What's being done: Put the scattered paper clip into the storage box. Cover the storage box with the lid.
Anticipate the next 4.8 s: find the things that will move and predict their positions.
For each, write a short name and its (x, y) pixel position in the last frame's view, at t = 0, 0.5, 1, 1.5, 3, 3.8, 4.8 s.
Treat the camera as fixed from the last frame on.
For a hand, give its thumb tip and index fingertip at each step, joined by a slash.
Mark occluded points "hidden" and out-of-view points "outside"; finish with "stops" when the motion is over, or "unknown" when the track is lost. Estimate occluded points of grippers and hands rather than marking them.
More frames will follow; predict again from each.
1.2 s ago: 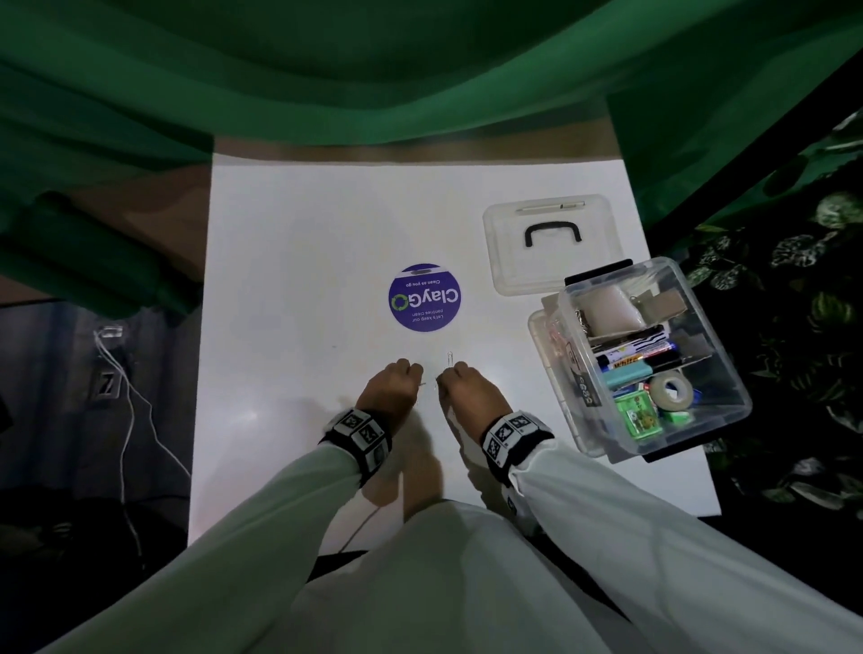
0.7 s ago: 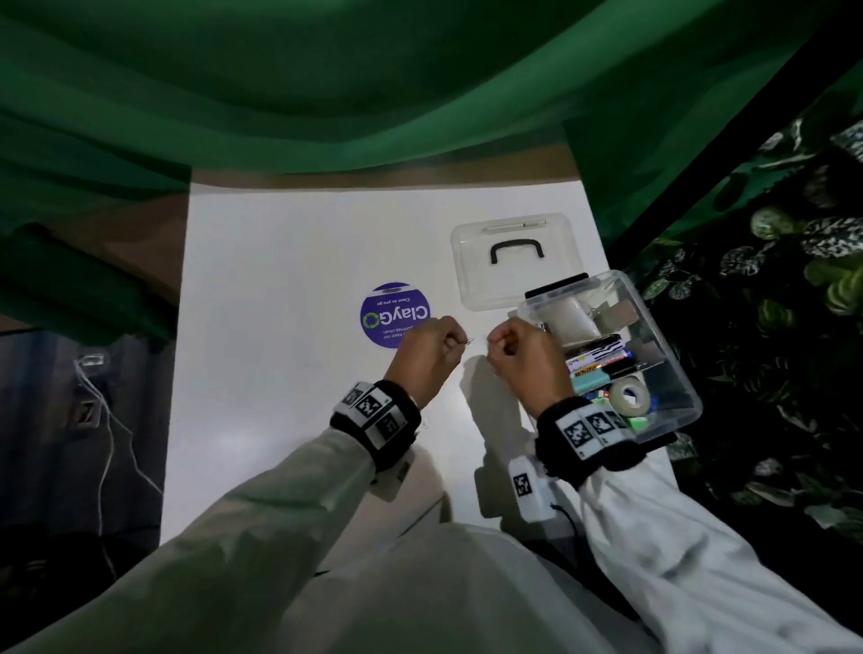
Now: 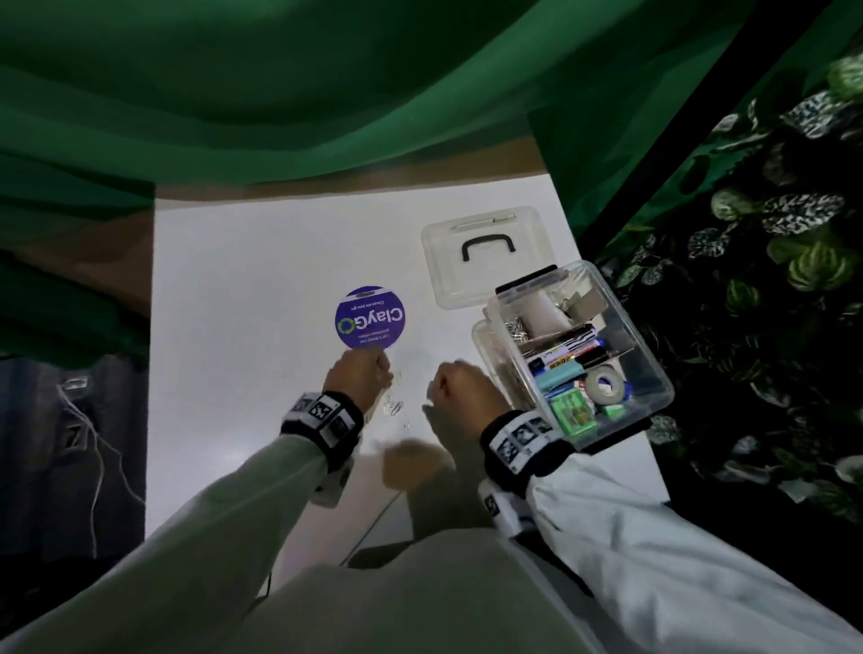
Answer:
clear plastic storage box: (577, 359) (577, 359) (577, 359) (577, 359) (577, 359) (548, 360) (509, 377)
clear lid with black handle: (488, 256) (488, 256) (488, 256) (488, 256) (488, 256) (486, 257) (507, 361)
bunch of metal paper clips: (392, 405) (392, 405) (386, 401) (394, 407) (503, 295) hidden hidden
left hand: (387, 378)/(383, 377) (359, 417)/(359, 412) (380, 406)/(389, 391) (376, 405)/(373, 399) (493, 305)/(499, 303) (464, 307)/(472, 290) (502, 339)/(501, 317)
right hand: (432, 397)/(440, 392) (421, 428)/(412, 416) (401, 409)/(396, 406) (409, 412)/(408, 409) (520, 294)/(519, 297) (614, 338)/(618, 314) (549, 323)/(559, 309)

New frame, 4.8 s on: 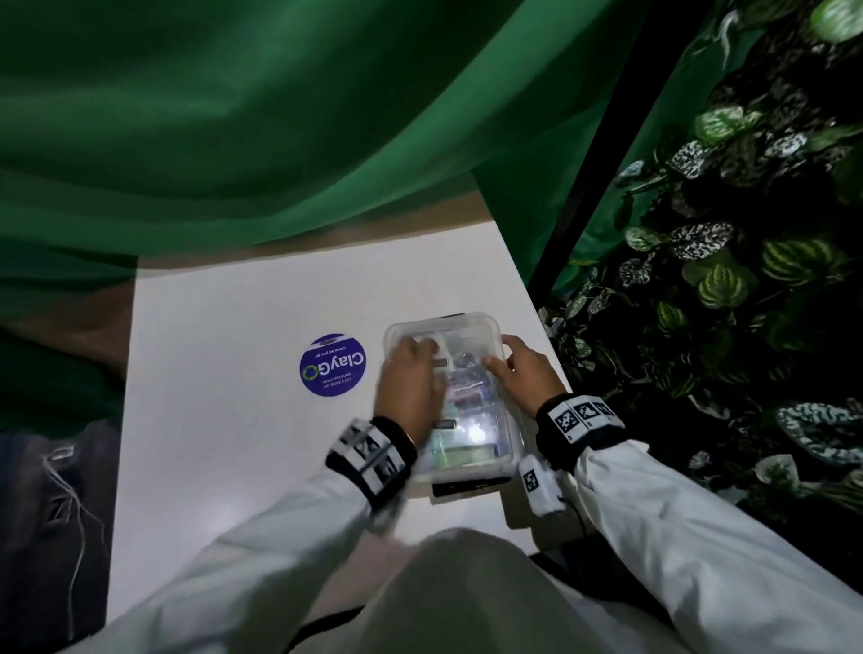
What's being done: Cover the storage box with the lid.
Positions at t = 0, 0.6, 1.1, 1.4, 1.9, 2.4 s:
clear plastic storage box: (456, 409) (457, 410) (465, 401) (453, 378) (418, 377) (354, 431)
clear lid with black handle: (452, 394) (455, 397) (464, 390) (454, 366) (417, 364) (354, 422)
left hand: (440, 373)/(438, 353) (463, 343)/(439, 315) (454, 334)/(414, 308) (412, 326)/(376, 324) (366, 333)/(335, 346) (287, 399)/(271, 422)
right hand: (486, 355)/(498, 341) (478, 357)/(494, 361) (492, 415)/(518, 422) (494, 371)/(505, 387) (463, 344)/(492, 347) (393, 383)/(425, 384)

